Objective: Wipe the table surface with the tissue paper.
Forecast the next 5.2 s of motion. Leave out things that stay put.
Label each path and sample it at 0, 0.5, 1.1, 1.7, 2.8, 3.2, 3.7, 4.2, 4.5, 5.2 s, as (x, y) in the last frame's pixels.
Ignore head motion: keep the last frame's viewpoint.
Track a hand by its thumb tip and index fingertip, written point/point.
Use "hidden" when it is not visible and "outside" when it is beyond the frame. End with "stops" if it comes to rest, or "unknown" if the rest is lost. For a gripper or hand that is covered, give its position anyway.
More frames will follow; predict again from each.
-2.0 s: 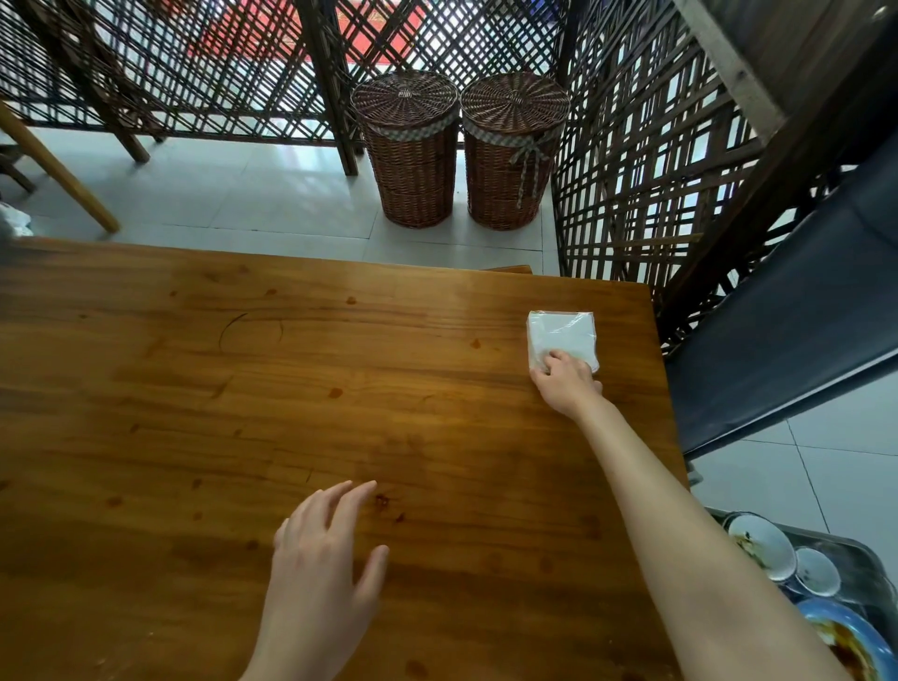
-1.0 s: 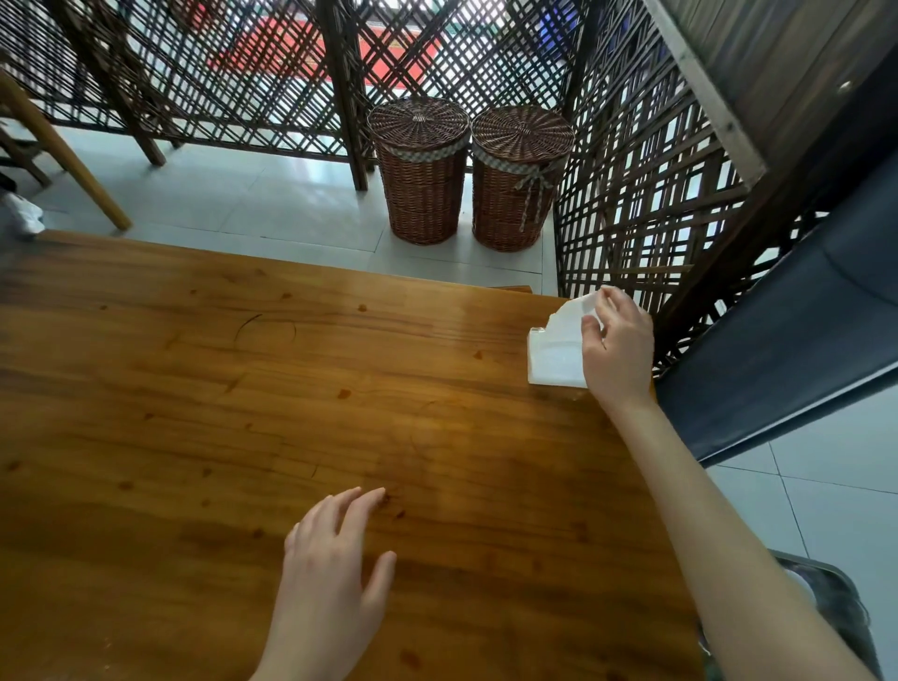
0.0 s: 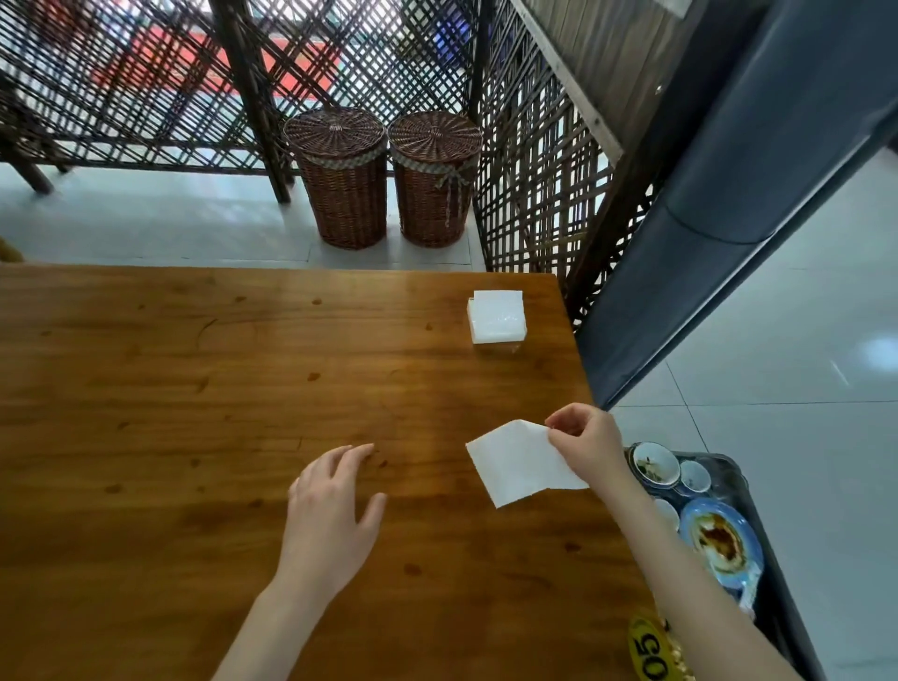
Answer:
white tissue sheet: (519, 461) (482, 481) (475, 489) (530, 427) (519, 520) (567, 523) (536, 545) (541, 531) (518, 532) (378, 591)
left hand: (385, 487)/(369, 438) (401, 517)/(383, 464) (440, 515)/(428, 468) (475, 597)/(464, 503) (438, 626)/(368, 559) (438, 632)/(370, 563) (436, 630)/(370, 563) (415, 638)/(354, 567) (359, 619)/(299, 553) (334, 612)/(301, 542)
right hand: (543, 425)/(542, 425) (493, 491)/(495, 465) (491, 494)/(483, 484) (540, 437)/(532, 418) (524, 523)/(518, 516) (574, 536)/(567, 526) (547, 557)/(539, 547) (549, 540)/(546, 530) (523, 545)/(527, 534) (390, 595)/(375, 600)

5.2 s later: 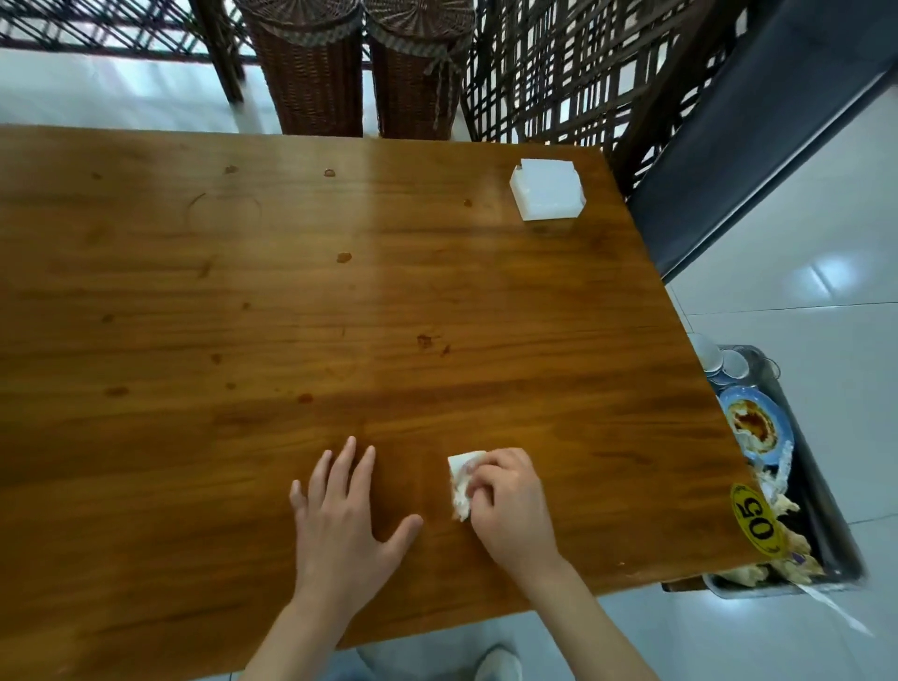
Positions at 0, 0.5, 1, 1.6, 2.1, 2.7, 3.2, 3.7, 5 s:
white tissue sheet: (463, 482) (465, 467) (432, 418) (438, 309) (411, 357) (441, 278) (425, 249) (461, 280) (550, 287)
left hand: (424, 505)/(368, 437) (408, 479)/(370, 415) (409, 438)/(368, 381) (410, 394)/(359, 351) (414, 385)/(365, 341) (432, 362)/(374, 320) (445, 354)/(389, 313) (448, 333)/(393, 290) (517, 324)/(469, 272)
right hand: (482, 483)/(464, 490) (479, 450)/(472, 449) (433, 414)/(434, 409) (442, 295)/(440, 295) (413, 352)/(412, 352) (451, 272)/(449, 275) (432, 245)/(427, 243) (469, 274)/(459, 273) (559, 278)/(548, 276)

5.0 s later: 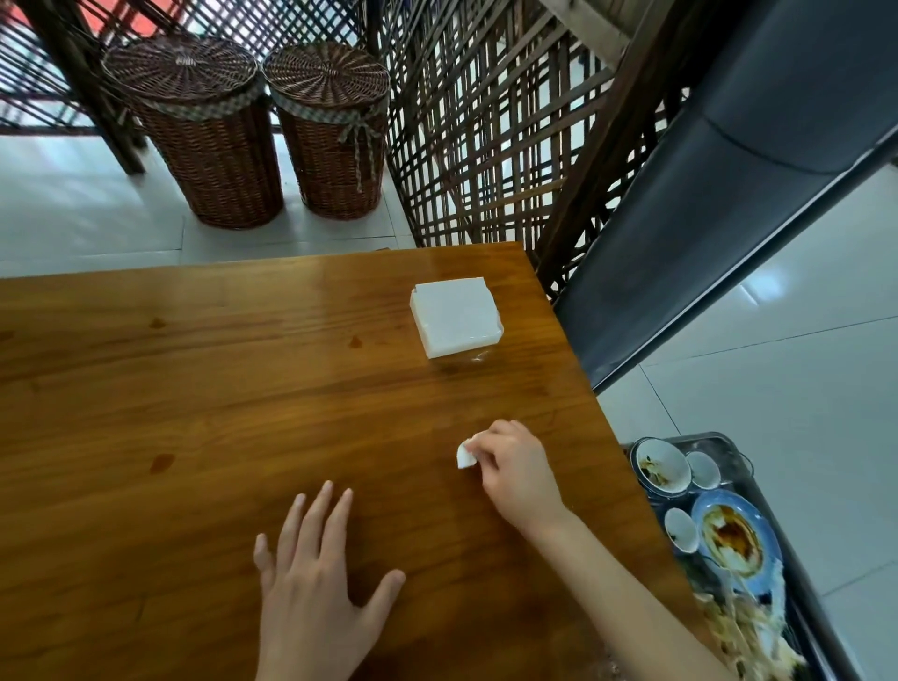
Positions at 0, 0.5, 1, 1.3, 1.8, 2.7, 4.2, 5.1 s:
white tissue sheet: (467, 454) (510, 421) (474, 438) (388, 378) (363, 327) (251, 313) (53, 403) outside
left hand: (414, 549)/(346, 467) (409, 564)/(347, 484) (394, 547)/(328, 474) (352, 518)/(281, 455) (278, 503)/(205, 441) (132, 526)/(19, 477) outside outside
right hand: (476, 442)/(463, 436) (524, 415)/(516, 402) (486, 427)/(483, 411) (398, 381)/(394, 365) (366, 322)/(370, 313) (254, 305)/(261, 298) (70, 397)/(67, 389) (12, 328)/(10, 323)

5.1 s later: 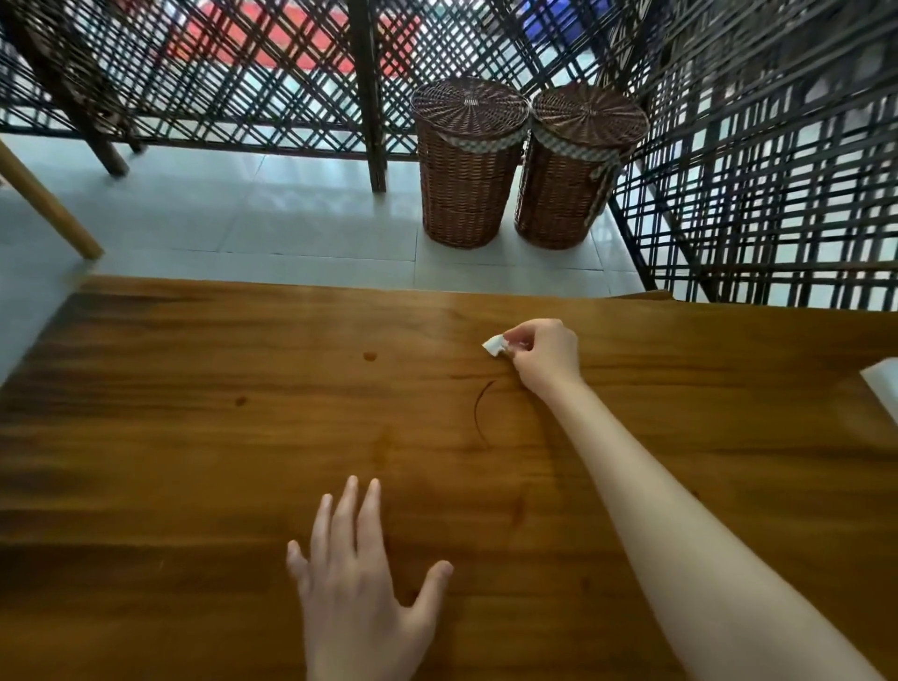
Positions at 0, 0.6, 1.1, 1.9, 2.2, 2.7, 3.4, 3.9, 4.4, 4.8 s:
white tissue sheet: (497, 345) (486, 456) (503, 497) (482, 593) (666, 508) (664, 479) outside outside outside outside
left hand: (459, 574)/(381, 491) (467, 563)/(380, 478) (466, 590)/(388, 495) (508, 662)/(421, 529) outside/(490, 557) outside/(494, 594) outside/(502, 606) outside outside outside
right hand: (516, 341)/(505, 334) (471, 462)/(473, 466) (499, 494)/(500, 482) (482, 586)/(467, 576) (675, 516)/(662, 512) (666, 470)/(668, 470) (565, 671)/(550, 666) outside outside outside

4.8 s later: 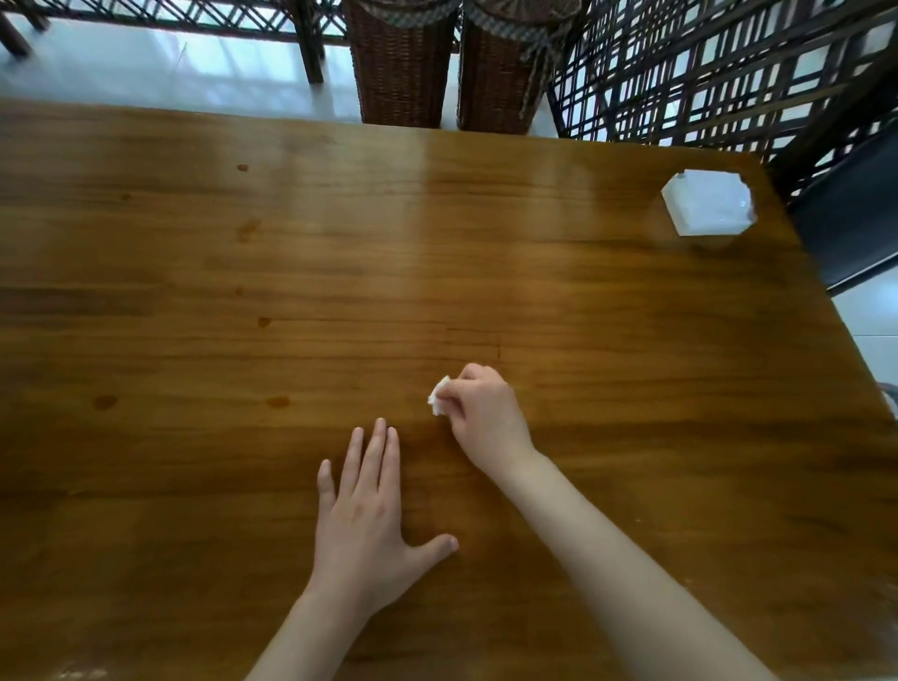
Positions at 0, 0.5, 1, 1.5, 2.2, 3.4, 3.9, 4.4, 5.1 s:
white tissue sheet: (439, 396) (497, 440) (493, 337) (493, 429) (275, 393) (277, 424) (197, 490) (253, 338) (226, 273)
left hand: (468, 525)/(387, 420) (468, 523)/(383, 419) (465, 525)/(388, 417) (356, 514)/(286, 419) (234, 511)/(182, 417) (124, 551)/(93, 437) (126, 549)/(92, 437) (117, 522)/(113, 443) (75, 334)/(96, 320)
right hand: (448, 388)/(438, 391) (505, 449)/(497, 451) (501, 332)/(491, 336) (499, 435)/(493, 427) (283, 387)/(277, 386) (279, 436)/(272, 423) (209, 503)/(194, 501) (262, 332)/(254, 329) (241, 265)/(229, 265)

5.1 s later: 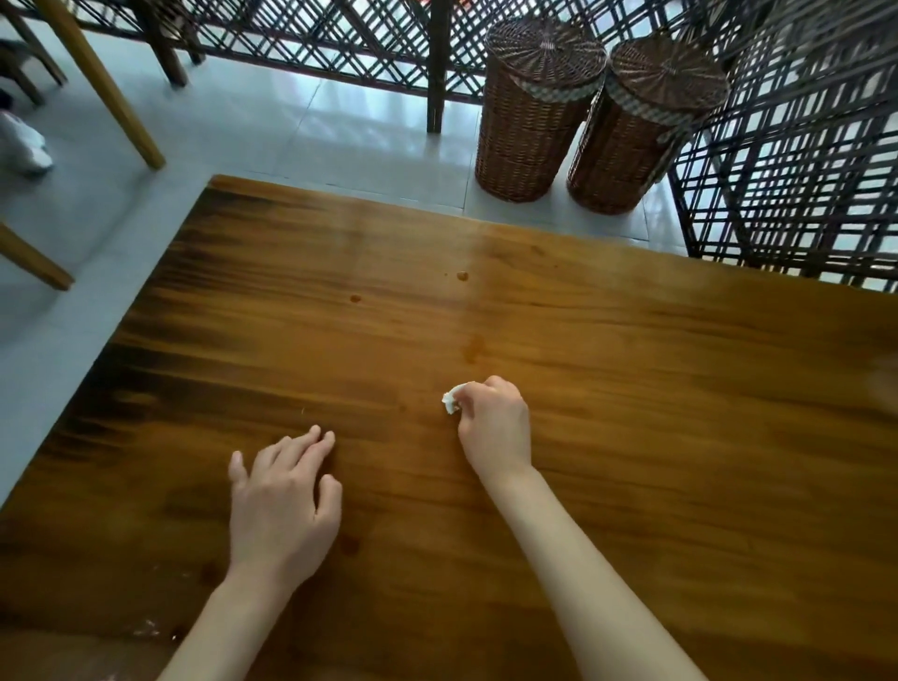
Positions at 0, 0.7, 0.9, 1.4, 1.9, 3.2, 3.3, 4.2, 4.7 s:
white tissue sheet: (453, 399) (380, 433) (381, 424) (486, 332) (436, 369) (340, 301) (388, 292) (469, 289) (435, 391)
left hand: (335, 471)/(332, 439) (326, 480)/(333, 447) (329, 471)/(331, 442) (332, 431)/(329, 401) (338, 426)/(335, 390) (300, 393)/(267, 334) stops
right hand: (473, 395)/(454, 388) (382, 437)/(380, 439) (394, 431)/(387, 434) (495, 322)/(490, 322) (455, 370)/(436, 367) (353, 294)/(348, 299) (400, 286)/(393, 291) (474, 285)/(480, 294) (441, 392)/(436, 394)

